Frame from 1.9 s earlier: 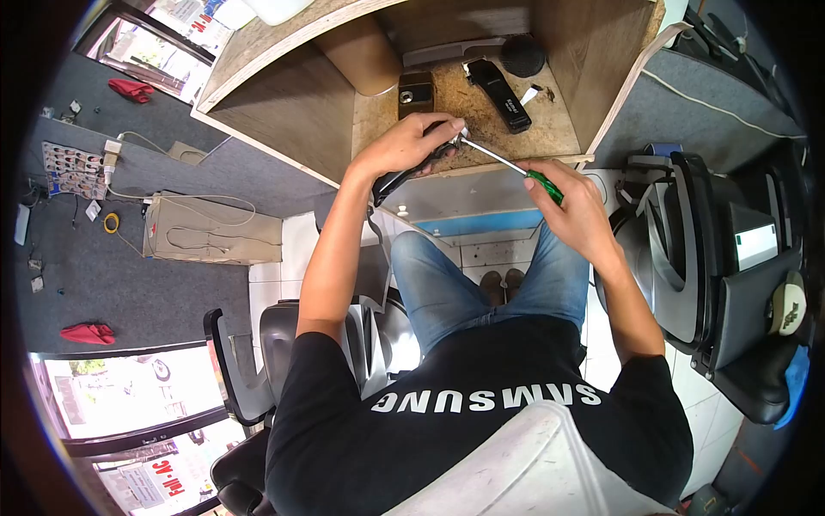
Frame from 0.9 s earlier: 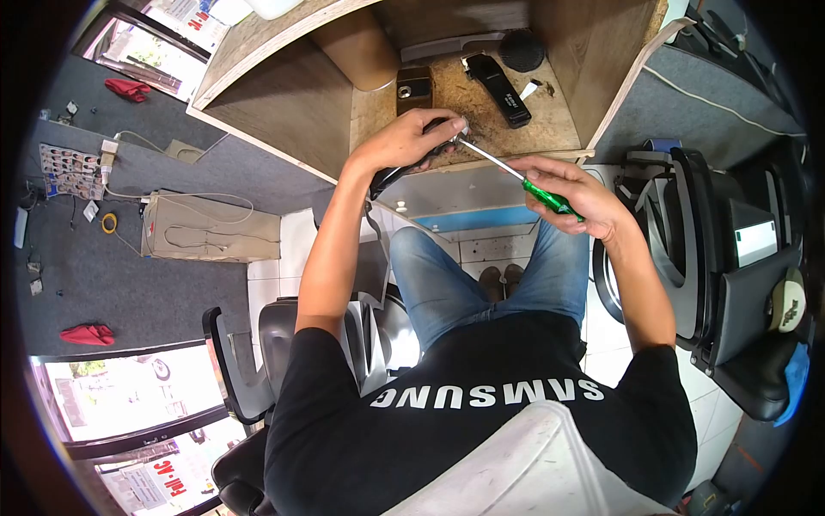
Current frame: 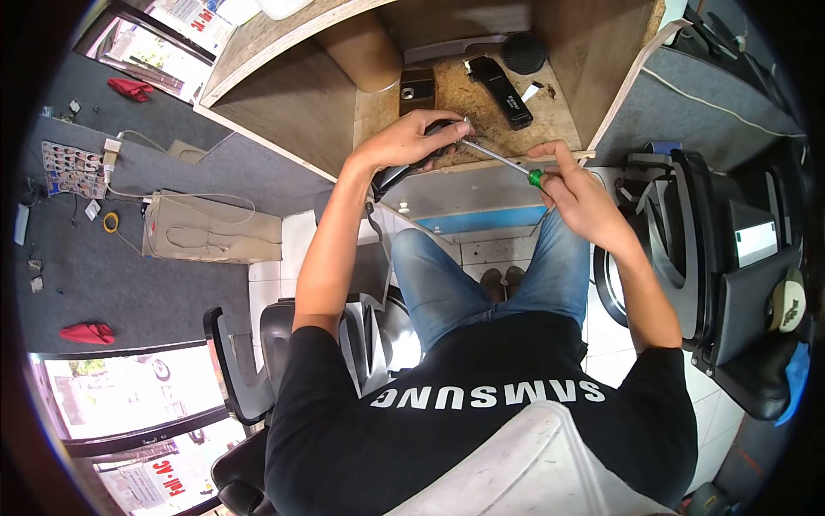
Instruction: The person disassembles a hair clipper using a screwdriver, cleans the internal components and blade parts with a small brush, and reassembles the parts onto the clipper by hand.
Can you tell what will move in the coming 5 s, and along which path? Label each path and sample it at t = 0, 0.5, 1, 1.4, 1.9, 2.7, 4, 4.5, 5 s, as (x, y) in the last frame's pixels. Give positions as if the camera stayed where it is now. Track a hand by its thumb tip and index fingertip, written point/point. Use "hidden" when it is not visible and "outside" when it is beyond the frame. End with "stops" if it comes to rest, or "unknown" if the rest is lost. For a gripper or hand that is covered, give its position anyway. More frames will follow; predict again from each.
black hair clipper body: (404, 168) (409, 162) (407, 164) (408, 164) (409, 163) (410, 163) (427, 158) (427, 156) (411, 147)
green-handled screwdriver: (530, 174) (529, 176) (529, 175) (527, 175) (528, 171) (528, 167) (477, 110) (488, 103) (496, 95)
left hand: (466, 127)/(468, 135) (469, 127)/(469, 142) (467, 130)/(465, 143) (465, 129)/(466, 141) (464, 126)/(465, 138) (465, 123)/(464, 135) (449, 90)/(460, 116) (452, 92)/(466, 117) (402, 85)/(442, 110)
right hand: (536, 179)/(533, 153) (540, 172)/(533, 152) (536, 176)/(540, 146) (540, 183)/(538, 148) (537, 182)/(537, 142) (536, 178)/(536, 130) (454, 117)/(467, 107) (475, 103)/(482, 104) (482, 102)/(491, 101)

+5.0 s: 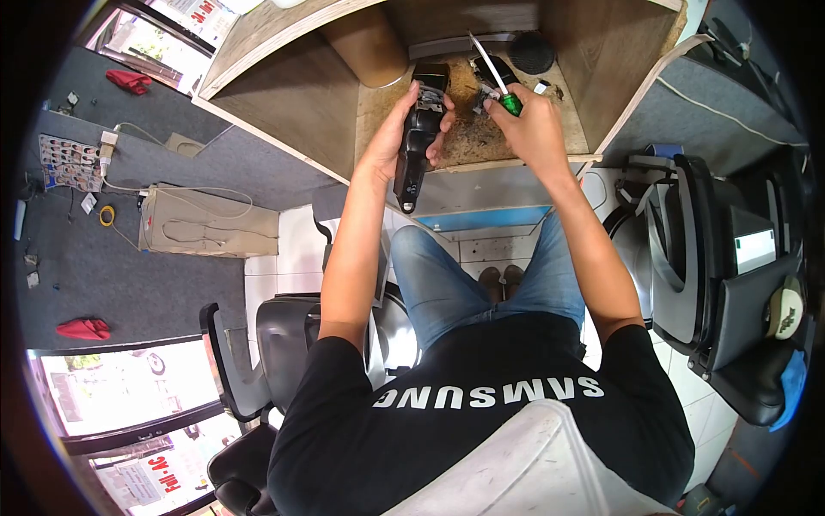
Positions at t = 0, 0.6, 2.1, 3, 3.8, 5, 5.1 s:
black hair clipper body: (416, 144) (414, 150) (417, 144) (435, 151) stops
green-handled screwdriver: (505, 94) (489, 102) hidden (547, 108) stops
dark clipper blade piece: (487, 98) (472, 118) stops
left hand: (409, 80)/(449, 107) (401, 86)/(444, 106) (399, 91)/(439, 103) (432, 108)/(444, 101) stops
right hand: (490, 101)/(499, 100) (486, 114)/(490, 103) (556, 121)/(540, 89) (452, 101)/(457, 93) (460, 104)/(462, 101) stops

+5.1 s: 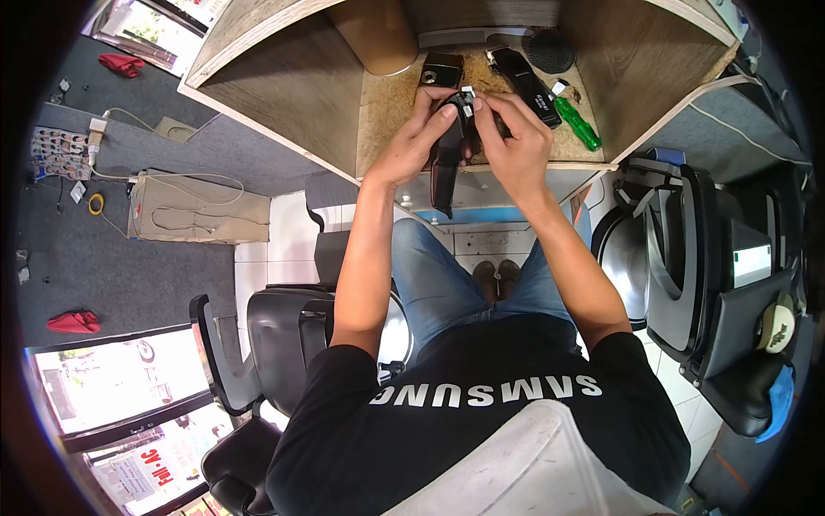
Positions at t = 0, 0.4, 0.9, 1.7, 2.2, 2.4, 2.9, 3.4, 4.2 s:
black hair clipper body: (447, 151) (445, 152) (435, 153) (431, 152) (425, 163) (425, 190) (419, 201) (433, 261) (433, 152)
small silver clipper blade: hidden hidden (458, 96) (473, 89) (475, 91) (474, 86) (485, 90) (495, 93) (495, 93)
left hand: (451, 107)/(457, 99) (446, 102)/(457, 98) (437, 97)/(453, 100) (429, 99)/(451, 98) (424, 127)/(454, 120) (400, 200)/(451, 153) (368, 189)/(439, 159) (399, 250)/(450, 228) (402, 79)/(455, 97)
right hand: (479, 105)/(481, 96) (476, 105)/(476, 95) (467, 104)/(464, 92) (484, 92)/(477, 74) (476, 93)/(469, 82) (485, 97)/(475, 79) (492, 90)/(487, 88) (521, 74)/(525, 77) (569, 89)/(557, 77)

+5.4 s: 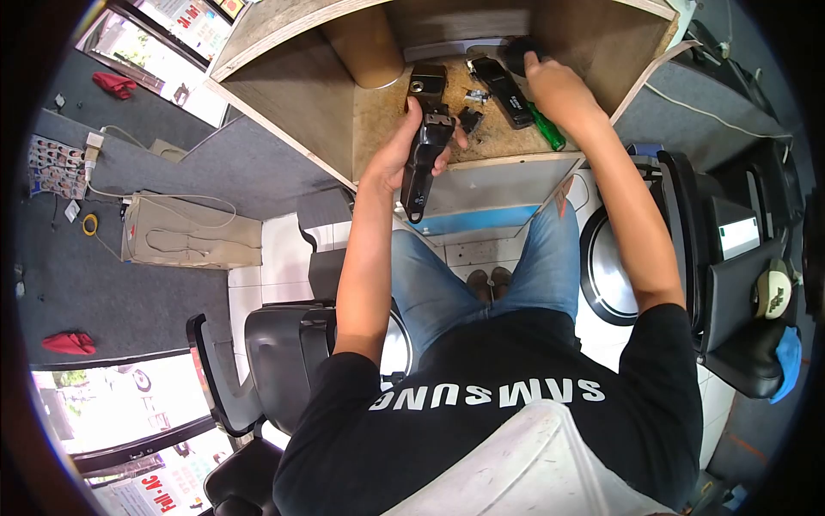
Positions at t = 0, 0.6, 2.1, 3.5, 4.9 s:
black hair clipper body: (424, 157) (434, 168) (436, 170) (431, 172) (449, 251)
small white cleaning brush: hidden (475, 125) (474, 128) (498, 137) (493, 214)
left hand: (404, 94)/(455, 126) (423, 127)/(468, 147) (444, 126)/(471, 134) (455, 137)/(474, 147) (459, 209)/(476, 215)
right hand: (540, 78)/(536, 66) (477, 133)/(479, 123) (480, 135)/(481, 123) (498, 144)/(505, 133) (495, 219)/(499, 209)

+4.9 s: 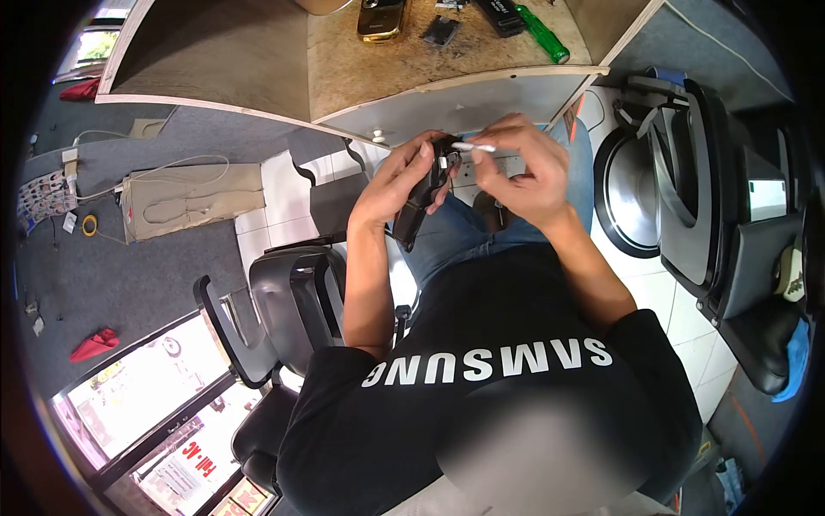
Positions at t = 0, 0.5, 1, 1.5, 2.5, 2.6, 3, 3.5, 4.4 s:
black hair clipper body: (424, 191) (424, 191) (432, 188) (435, 186) (443, 184) (444, 183) (443, 182) (444, 178) (447, 176)
small white cleaning brush: (470, 147) (468, 139) (484, 135) (484, 127) (495, 119) (495, 118) (507, 116) (513, 113) (519, 106)
left hand: (429, 141)/(459, 144) (431, 138)/(460, 146) (444, 135)/(468, 140) (456, 140)/(468, 137) (467, 145)/(479, 127) (472, 145)/(479, 131) (471, 143)/(478, 137) (479, 155)/(488, 129) (487, 161)/(484, 128)
right hand: (476, 152)/(478, 140) (473, 145)/(477, 134) (488, 145)/(494, 127) (490, 131)/(494, 121) (501, 112)/(505, 108) (498, 112)/(502, 107) (514, 112)/(522, 107) (524, 107)/(533, 104) (525, 103)/(536, 101)

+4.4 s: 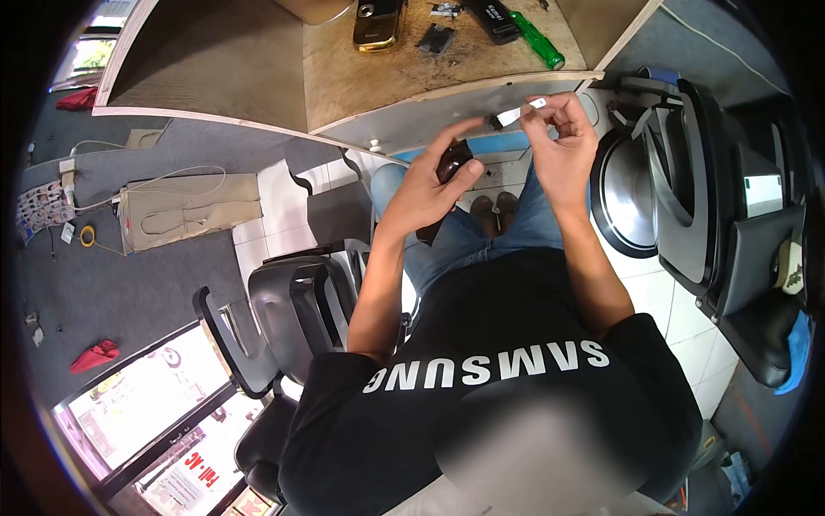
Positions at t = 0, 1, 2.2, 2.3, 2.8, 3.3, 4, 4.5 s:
black hair clipper body: (445, 184) (444, 194) (437, 199) (437, 200) (440, 199) (441, 197) (443, 193) (444, 186)
small white cleaning brush: (516, 114) (485, 142) (476, 161) (488, 150) (481, 159) (495, 140) (481, 137) (475, 151)
left hand: (485, 169)/(481, 136) (417, 139)/(478, 123) (418, 151)/(479, 132) (418, 152)/(480, 133) (424, 150)/(483, 131) (422, 145)/(478, 127) (425, 139)/(477, 124) (403, 117)/(465, 114)
right hand: (522, 110)/(532, 108) (489, 149)/(496, 139) (482, 166)/(481, 155) (491, 156)/(491, 142) (489, 155)/(489, 141) (496, 149)/(500, 138) (491, 138)/(493, 125) (482, 166)/(483, 154)

